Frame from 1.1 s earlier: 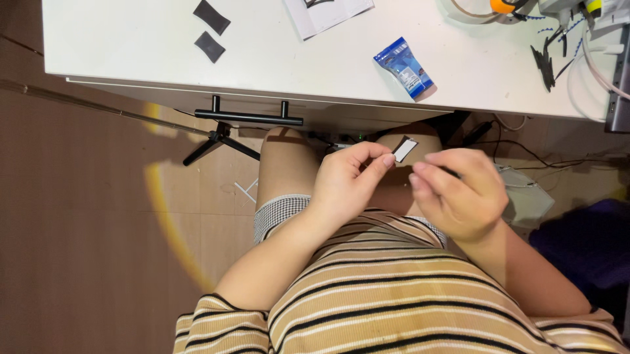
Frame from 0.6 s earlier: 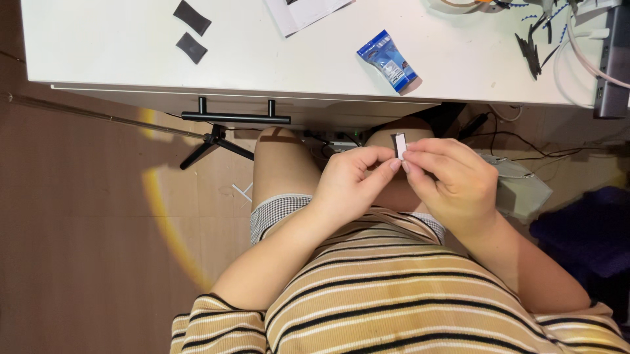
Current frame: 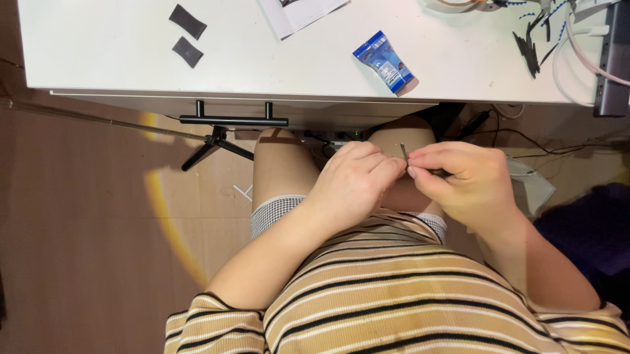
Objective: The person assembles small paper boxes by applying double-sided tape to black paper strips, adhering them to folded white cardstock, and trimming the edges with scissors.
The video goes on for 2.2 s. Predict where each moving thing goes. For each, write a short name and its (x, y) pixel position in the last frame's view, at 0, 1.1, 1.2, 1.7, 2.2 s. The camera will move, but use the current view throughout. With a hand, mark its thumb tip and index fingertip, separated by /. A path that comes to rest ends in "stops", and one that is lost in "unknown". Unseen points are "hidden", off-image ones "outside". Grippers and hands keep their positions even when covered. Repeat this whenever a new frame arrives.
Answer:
small black paper piece with white tape: (405, 154) (422, 151) (429, 162) (447, 156) (466, 141)
blue printed paper packet: (383, 63) (383, 63) (383, 63) (383, 63) (399, 107)
left hand: (397, 170)/(399, 167) (406, 164)/(406, 162) (412, 169)/(411, 169) (397, 97)/(424, 69) (398, 116)/(411, 82)
right hand: (413, 167)/(412, 164) (534, 102)/(521, 82) (487, 126)/(476, 116) (461, 153)/(463, 153) (490, 136)/(490, 139)

